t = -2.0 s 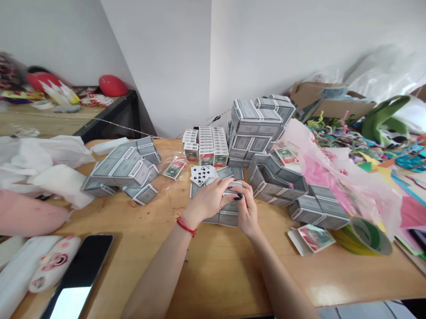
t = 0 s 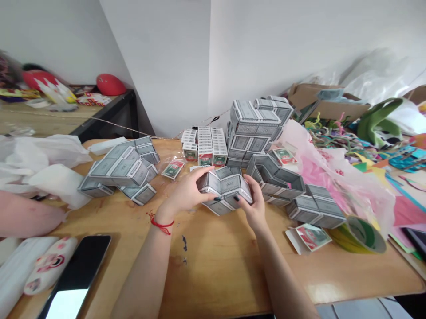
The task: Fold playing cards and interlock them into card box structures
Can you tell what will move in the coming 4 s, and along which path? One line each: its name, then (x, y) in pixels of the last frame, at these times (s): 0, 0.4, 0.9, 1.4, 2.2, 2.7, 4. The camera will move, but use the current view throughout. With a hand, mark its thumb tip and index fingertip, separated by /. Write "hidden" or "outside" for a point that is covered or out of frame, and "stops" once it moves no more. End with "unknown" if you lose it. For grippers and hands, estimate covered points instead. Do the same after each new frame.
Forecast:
left hand: (216, 197)/(216, 168) (215, 200)/(219, 174) (215, 188)/(215, 171) (218, 184)/(216, 167) (221, 189)/(223, 175) (221, 187)/(222, 174) (223, 178)/(225, 175)
right hand: (238, 197)/(245, 179) (230, 203)/(238, 184) (235, 198)/(236, 183) (239, 194)/(239, 183) (225, 201)/(224, 191) (226, 199)/(225, 192) (233, 191)/(231, 185)

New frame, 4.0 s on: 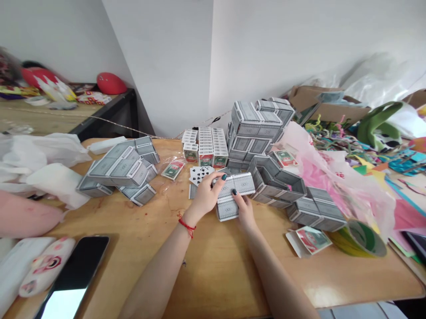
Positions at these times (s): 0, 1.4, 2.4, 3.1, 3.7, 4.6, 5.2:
small T-shaped grey playing-card box structure: (232, 192) (218, 210) (218, 212) (225, 212) (226, 217) (228, 213) (229, 211)
left hand: (223, 179)/(226, 176) (222, 192)/(225, 192) (217, 189)/(220, 194) (214, 200)/(215, 202) (217, 201)/(216, 200) (214, 195)/(214, 191) (210, 190)/(211, 193)
right hand: (233, 192)/(231, 186) (231, 195)/(229, 195) (229, 192)/(232, 199) (240, 203)/(237, 205) (221, 195)/(220, 198) (224, 193)/(223, 193) (221, 195)/(218, 196)

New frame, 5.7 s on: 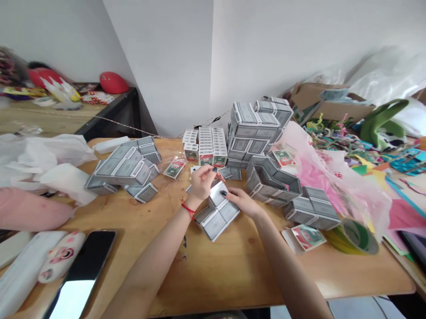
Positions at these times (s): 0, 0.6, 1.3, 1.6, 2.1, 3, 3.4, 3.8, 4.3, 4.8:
small T-shaped grey playing-card box structure: (218, 212) (220, 194) (222, 187) (222, 186) (223, 178) (227, 170) (227, 168) (225, 167) (221, 159) (222, 149)
left hand: (215, 170)/(217, 176) (225, 170)/(226, 163) (229, 180)/(224, 167) (227, 187)/(225, 176) (224, 178)/(221, 168) (220, 172)/(210, 147) (219, 166)/(212, 154) (218, 166)/(212, 154) (212, 171)/(217, 156) (212, 161)/(210, 148)
right hand: (224, 193)/(217, 193) (228, 166)/(221, 161) (230, 168)/(228, 163) (230, 167)/(229, 160) (226, 172)/(231, 156) (245, 162)/(244, 151) (228, 169)/(230, 155) (227, 169)/(229, 156) (247, 155)/(233, 153) (229, 168)/(233, 152)

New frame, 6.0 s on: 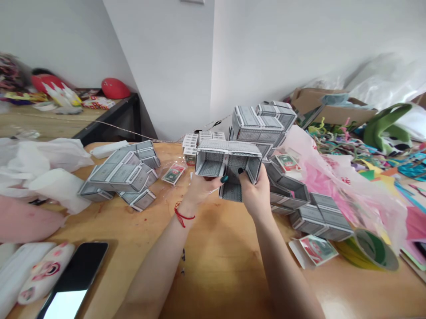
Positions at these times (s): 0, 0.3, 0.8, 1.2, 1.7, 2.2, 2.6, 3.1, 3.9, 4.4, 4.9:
small T-shaped grey playing-card box structure: (230, 166) (229, 169) (227, 180) (226, 182) (225, 185) (224, 186) (230, 190) (225, 172) (231, 172) (230, 178) (230, 177)
left hand: (227, 176)/(225, 166) (222, 177)/(226, 170) (221, 176)/(221, 180) (220, 177)/(219, 178) (220, 176)/(221, 179) (217, 174)/(221, 173) (226, 184)/(230, 177) (222, 177)/(225, 167) (226, 179)/(226, 172) (226, 184)/(227, 180) (224, 183)/(227, 179)
right hand: (241, 172)/(244, 164) (239, 176)/(251, 153) (230, 185)/(236, 158) (232, 183)/(235, 162) (234, 184)/(233, 164) (234, 187)/(230, 166) (240, 177)/(239, 166) (234, 176)/(246, 158) (242, 175)/(253, 159) (240, 175)/(245, 168) unknown

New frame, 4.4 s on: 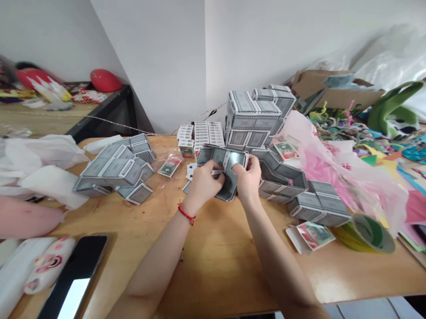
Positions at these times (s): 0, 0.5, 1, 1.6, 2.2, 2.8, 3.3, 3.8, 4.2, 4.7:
small T-shaped grey playing-card box structure: (225, 168) (224, 167) (221, 167) (234, 159) (222, 159) (215, 170) (213, 164) (212, 167) (214, 170) (214, 172)
left hand: (221, 175)/(222, 171) (218, 174)/(222, 170) (218, 173)/(220, 165) (233, 181)/(224, 150) (205, 168)/(206, 141) (198, 162)/(207, 148) (207, 173)/(208, 146) (210, 178)/(210, 157) (212, 179)/(213, 160) (207, 176)/(206, 156)

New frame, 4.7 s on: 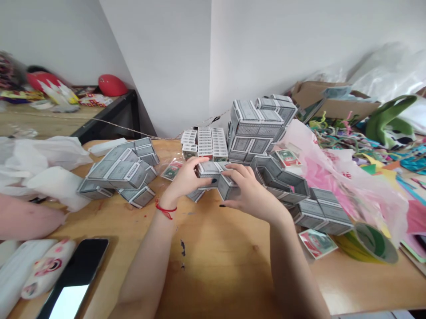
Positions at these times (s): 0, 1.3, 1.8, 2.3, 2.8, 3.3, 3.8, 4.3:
small T-shaped grey playing-card box structure: (220, 177) (223, 208) (223, 208) (223, 208) (233, 203) (222, 204) (220, 207) (219, 195)
grey-backed playing card: hidden (215, 186) (209, 177) (217, 181) (225, 185) (212, 196) (210, 191) (208, 187)
left hand: (210, 180)/(210, 161) (218, 191)/(223, 183) (210, 171)/(215, 173) (204, 171)/(211, 172) (232, 193)/(229, 175) (219, 209)/(209, 205) (217, 231)/(209, 215) (212, 192)/(213, 184)
right hand: (224, 201)/(221, 177) (217, 189)/(232, 188) (211, 182)/(226, 190) (204, 178)/(213, 181) (241, 203)/(239, 188) (241, 204)/(240, 200) (236, 209)/(232, 199) (231, 207)/(234, 194)

